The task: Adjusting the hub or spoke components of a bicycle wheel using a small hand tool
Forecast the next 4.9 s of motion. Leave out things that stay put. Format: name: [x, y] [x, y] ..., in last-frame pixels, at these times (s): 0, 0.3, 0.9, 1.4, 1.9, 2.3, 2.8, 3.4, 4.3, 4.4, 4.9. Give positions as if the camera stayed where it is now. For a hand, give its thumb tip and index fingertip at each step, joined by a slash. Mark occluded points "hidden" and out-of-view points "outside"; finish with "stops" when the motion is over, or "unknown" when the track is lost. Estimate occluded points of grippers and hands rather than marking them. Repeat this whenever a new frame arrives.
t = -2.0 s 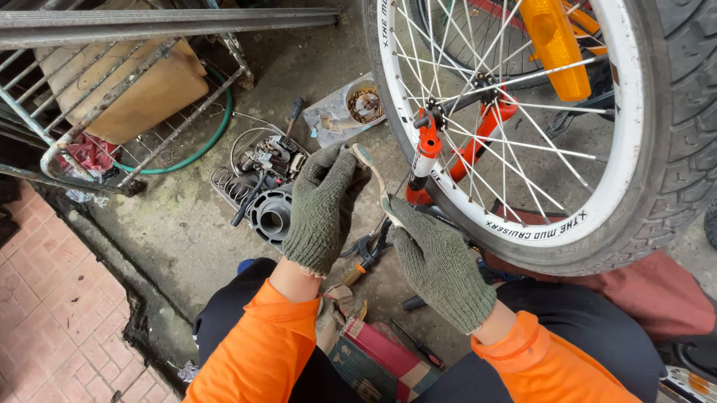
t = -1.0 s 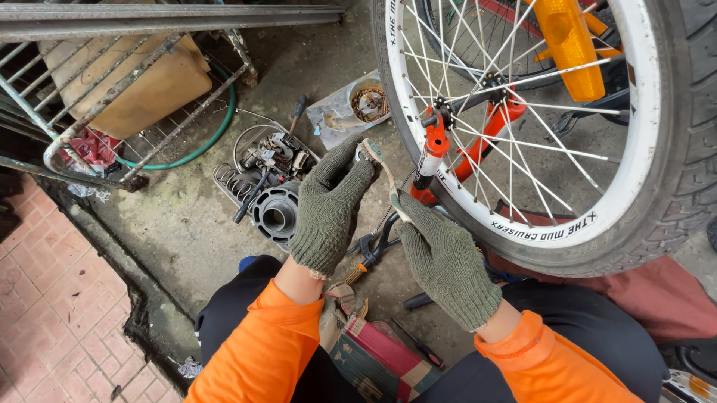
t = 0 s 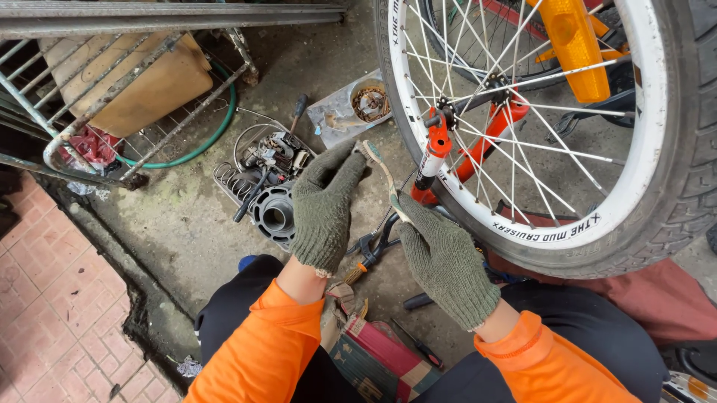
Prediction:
left hand: [362, 155]/[353, 140] [365, 157]/[357, 147] [363, 158]/[359, 152] [361, 155]/[355, 146] [372, 159]/[370, 154] [372, 159]/[369, 152] [376, 162]/[371, 153] [364, 162]/[361, 155] [364, 162]/[359, 151] [369, 164]/[364, 151] [370, 155]/[364, 143]
right hand: [408, 235]/[397, 198] [387, 231]/[399, 214] [403, 235]/[396, 199] [399, 238]/[396, 201] [404, 235]/[397, 198] [393, 230]/[401, 205] [391, 227]/[402, 209] [407, 234]/[397, 197] stops

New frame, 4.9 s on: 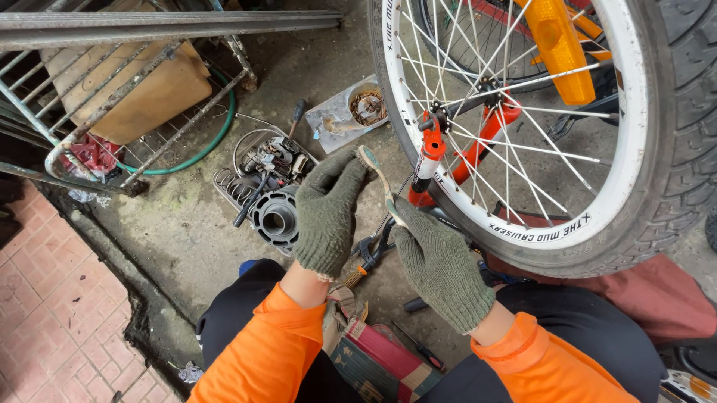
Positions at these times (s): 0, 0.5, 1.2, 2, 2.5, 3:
old toothbrush: [388, 194] [385, 197] [392, 192] [390, 193] [400, 184] [379, 279]
left hand: [366, 159]/[359, 147] [360, 162]/[347, 147] [370, 169]/[346, 143] [370, 168]/[357, 151] [375, 174]/[368, 162] [390, 167]/[384, 151]
right hand: [399, 240]/[394, 203] [400, 239]/[392, 203] [406, 236]/[397, 200] [400, 237]/[395, 203] [404, 221]/[406, 206] [394, 286]/[394, 277]

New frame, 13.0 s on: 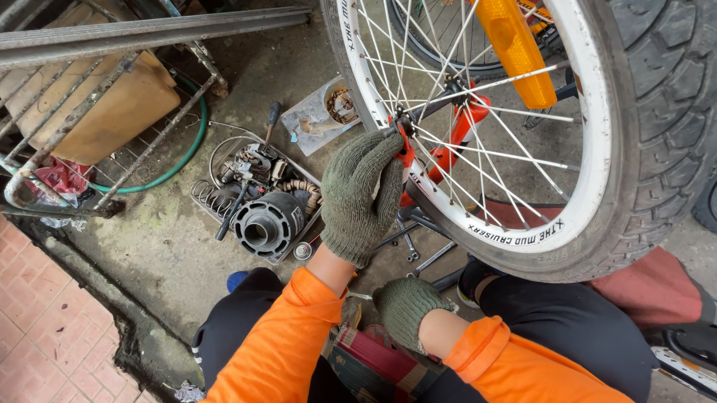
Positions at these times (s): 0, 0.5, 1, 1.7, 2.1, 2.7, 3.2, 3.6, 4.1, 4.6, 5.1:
old toothbrush: hidden hidden [374, 286] [373, 211] [356, 224] [339, 252] [358, 265] [377, 277] [391, 279] [406, 294] [369, 261]
left hand: [400, 165]/[397, 133] [402, 166]/[388, 133] [398, 177]/[394, 152] [347, 206]/[328, 170] [342, 205]/[344, 178] [344, 202]/[346, 172] [346, 224]/[363, 185] [371, 232]/[385, 203] [388, 231]/[397, 199] [404, 242]/[412, 208] [370, 206]/[374, 197]

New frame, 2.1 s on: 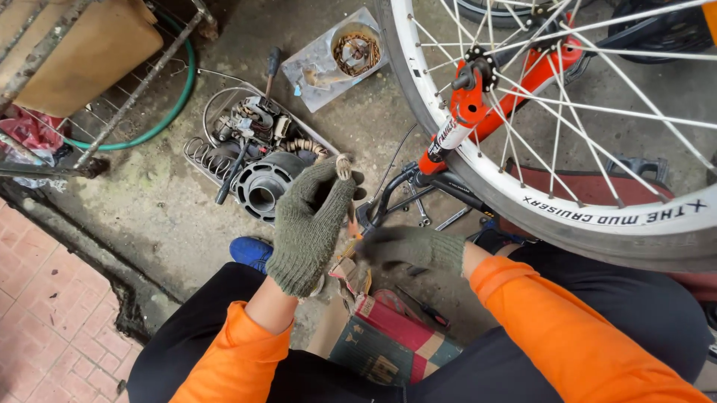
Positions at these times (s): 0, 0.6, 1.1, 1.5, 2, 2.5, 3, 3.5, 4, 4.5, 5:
old toothbrush: [350, 204] [332, 224] [350, 237] [368, 250] [381, 251] [395, 264] [362, 239] [349, 245] [361, 244] [339, 202] [372, 178]
small metal axle nut: hidden hidden hidden hidden hidden hidden hidden [400, 212] [389, 200] [352, 157] [319, 146]
left hand: [336, 184]/[338, 160] [337, 175]/[339, 149] [339, 197]/[355, 162] [362, 206]/[376, 181] [378, 204]/[388, 177] [393, 214]/[402, 185] [363, 186]/[368, 179] [372, 196]/[359, 183] [386, 209]/[390, 200] [347, 156]/[348, 144] [316, 149]/[316, 135]
right hand: [370, 255]/[366, 258] [428, 228]/[429, 219] [441, 231]/[445, 231] [434, 236]/[439, 237] [428, 229]/[436, 228] [414, 234]/[425, 231] [366, 246]/[380, 238] [398, 226]/[397, 200] [399, 218]/[385, 190] [366, 243]/[365, 198] [401, 222]/[380, 176]

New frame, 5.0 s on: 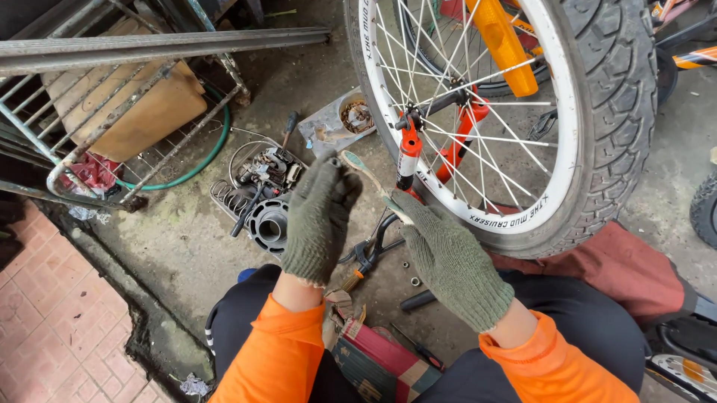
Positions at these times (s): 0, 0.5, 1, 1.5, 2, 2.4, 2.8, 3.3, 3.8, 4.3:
old toothbrush: [384, 196] [374, 199] [370, 210] [373, 205] [373, 205] [375, 199] stops
left hand: [332, 165]/[332, 151] [339, 172]/[338, 164] [334, 171]/[347, 167] [336, 175]/[348, 164] [342, 173]/[350, 159] [347, 173]/[354, 158] [343, 170]/[354, 155] [337, 167]/[345, 150] [340, 169]/[349, 152] [346, 174]/[354, 159]
right hand: [409, 240]/[392, 195] [377, 239]/[380, 207] [386, 253]/[376, 212] [387, 251]/[378, 210] [387, 251]/[380, 210] [389, 248]/[380, 208] stops

